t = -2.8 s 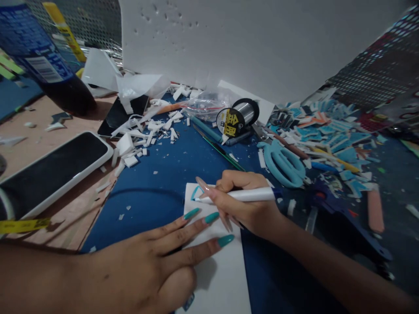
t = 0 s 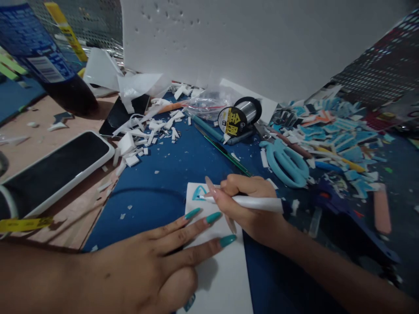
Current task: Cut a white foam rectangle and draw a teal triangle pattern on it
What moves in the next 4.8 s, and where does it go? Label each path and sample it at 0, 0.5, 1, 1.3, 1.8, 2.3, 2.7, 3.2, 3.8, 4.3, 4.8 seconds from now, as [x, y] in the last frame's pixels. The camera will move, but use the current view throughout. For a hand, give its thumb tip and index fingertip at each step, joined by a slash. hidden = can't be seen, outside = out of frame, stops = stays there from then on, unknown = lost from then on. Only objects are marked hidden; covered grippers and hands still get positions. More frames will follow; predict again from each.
white marker with blue end: [245, 201] [244, 202] [247, 196] [246, 200] [249, 200] [251, 198] [250, 197] [255, 197] [255, 198] [251, 199] [247, 194]
left hand: [183, 302]/[182, 280] [181, 312]/[182, 282] outside/[184, 281] outside/[183, 281] outside/[185, 282] [184, 313]/[185, 280] [183, 310]/[186, 279] [183, 309]/[186, 281] [180, 306]/[185, 278] [181, 304]/[179, 281] [185, 312]/[187, 283]
right hand: [214, 189]/[246, 206] [214, 189]/[247, 205] [214, 182]/[241, 203] [215, 183]/[245, 204] [218, 182]/[249, 205] [218, 180]/[249, 206] [220, 180]/[254, 205] [224, 180]/[261, 204] [221, 178]/[245, 209] [219, 180]/[257, 207] [213, 176]/[235, 205]

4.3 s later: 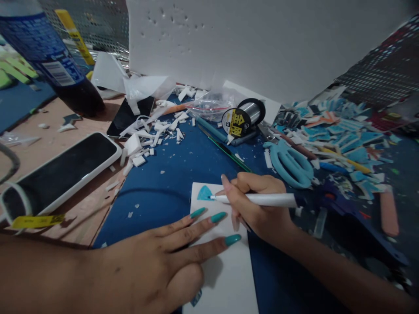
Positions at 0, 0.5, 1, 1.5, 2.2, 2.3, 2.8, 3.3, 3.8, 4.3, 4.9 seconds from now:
white marker with blue end: [257, 199] [252, 194] [251, 194] [250, 193] [247, 194] [247, 195] [247, 197] [244, 199] [250, 193] stops
left hand: [188, 301]/[185, 279] [192, 309]/[193, 282] [192, 310]/[194, 277] [190, 308]/[192, 279] [191, 312]/[186, 283] [191, 311]/[187, 282] outside/[188, 282] [191, 309]/[190, 279] [193, 313]/[188, 280] outside/[185, 288] outside/[188, 287]
right hand: [224, 180]/[262, 206] [218, 176]/[240, 205] [217, 176]/[241, 204] [219, 176]/[240, 204] [217, 178]/[239, 206] [217, 178]/[238, 207] [214, 183]/[243, 206] [213, 189]/[241, 204] [218, 177]/[243, 202] [214, 185]/[243, 206] [216, 180]/[240, 205]

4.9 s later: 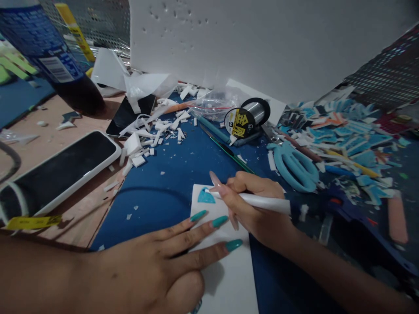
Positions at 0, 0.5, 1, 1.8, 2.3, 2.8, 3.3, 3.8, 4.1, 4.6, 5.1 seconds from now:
white marker with blue end: [251, 200] [248, 203] [248, 205] [260, 202] [255, 196] [252, 196] [253, 196] [260, 197] [262, 199] stops
left hand: outside/[187, 293] outside/[184, 293] outside/[212, 290] outside/[197, 280] outside/[197, 284] outside/[194, 285] outside/[203, 280] outside/[197, 286] outside/[195, 284] outside/[183, 287] outside/[191, 284]
right hand: [218, 183]/[242, 209] [215, 190]/[246, 212] [210, 195]/[245, 209] [223, 189]/[258, 208] [219, 182]/[243, 207] [219, 182]/[243, 210] [223, 179]/[247, 207] [224, 179]/[253, 208] [225, 179]/[257, 210] [228, 181]/[254, 215] [225, 182]/[256, 212]

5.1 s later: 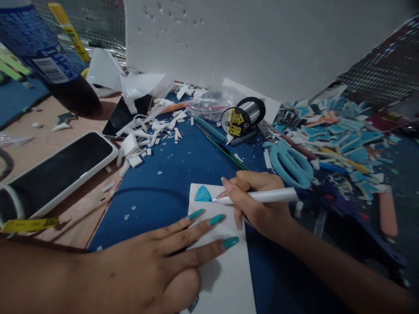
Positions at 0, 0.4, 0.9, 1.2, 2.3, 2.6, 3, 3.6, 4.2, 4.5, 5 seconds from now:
white marker with blue end: [259, 197] [247, 193] [247, 193] [248, 193] [258, 195] [261, 196] [260, 193] [249, 191] [247, 195] [246, 195] [244, 200]
right hand: [222, 180]/[252, 209] [215, 182]/[235, 207] [215, 179]/[234, 207] [218, 178]/[240, 204] [221, 177]/[249, 210] [222, 179]/[248, 211] [222, 175]/[246, 205] [216, 176]/[239, 203] [213, 182]/[233, 207] [213, 183]/[236, 207] [210, 191]/[238, 209]

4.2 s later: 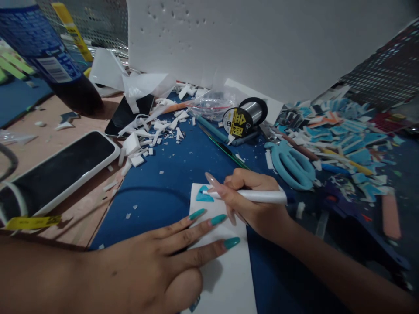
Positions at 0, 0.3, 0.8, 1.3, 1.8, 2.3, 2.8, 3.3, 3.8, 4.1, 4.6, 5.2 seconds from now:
white marker with blue end: [249, 195] [247, 195] [245, 201] [244, 201] [247, 199] [249, 202] [250, 195] [250, 195] [252, 198] [255, 199] [258, 196] [259, 193]
left hand: outside/[192, 282] [188, 312]/[196, 278] [188, 312]/[195, 282] [188, 312]/[194, 284] outside/[193, 283] outside/[194, 284] [188, 311]/[193, 280] [189, 310]/[190, 279] outside/[186, 285] outside/[190, 284] outside/[190, 280] [189, 309]/[187, 282]
right hand: [214, 182]/[234, 207] [214, 184]/[237, 207] [212, 191]/[239, 209] [208, 192]/[239, 207] [213, 187]/[241, 206] [215, 190]/[245, 209] [218, 182]/[240, 207] [221, 177]/[243, 203] [221, 184]/[248, 210] [221, 182]/[249, 211] [223, 178]/[252, 205] [217, 175]/[247, 204]

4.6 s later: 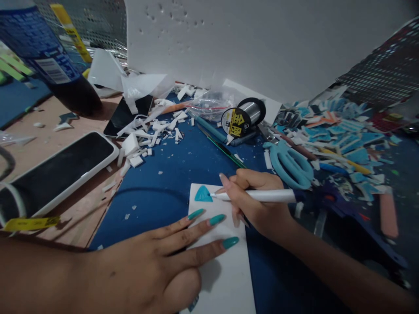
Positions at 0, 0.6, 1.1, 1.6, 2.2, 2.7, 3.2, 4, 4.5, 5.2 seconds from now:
white marker with blue end: [257, 195] [258, 193] [250, 194] [278, 189] [252, 181] [244, 183] [228, 197] [276, 192] [265, 196] [259, 198]
white foam rectangle with teal triangle: [219, 256] [219, 256] [219, 256] [219, 256] [231, 218] [227, 211] [212, 203] [218, 195] stops
left hand: outside/[189, 280] [188, 309]/[186, 282] [187, 304]/[181, 283] [190, 284]/[188, 274] outside outside/[206, 285] outside/[184, 263] [188, 232]/[184, 201] [192, 224]/[184, 188] [186, 229]/[190, 199]
right hand: [222, 178]/[251, 205] [216, 175]/[246, 204] [215, 181]/[246, 203] [239, 160]/[244, 177] [220, 190]/[231, 167] [218, 203]/[234, 166] [230, 234]/[205, 187] [268, 162]/[242, 195] [229, 177]/[239, 193] [222, 183]/[251, 206]

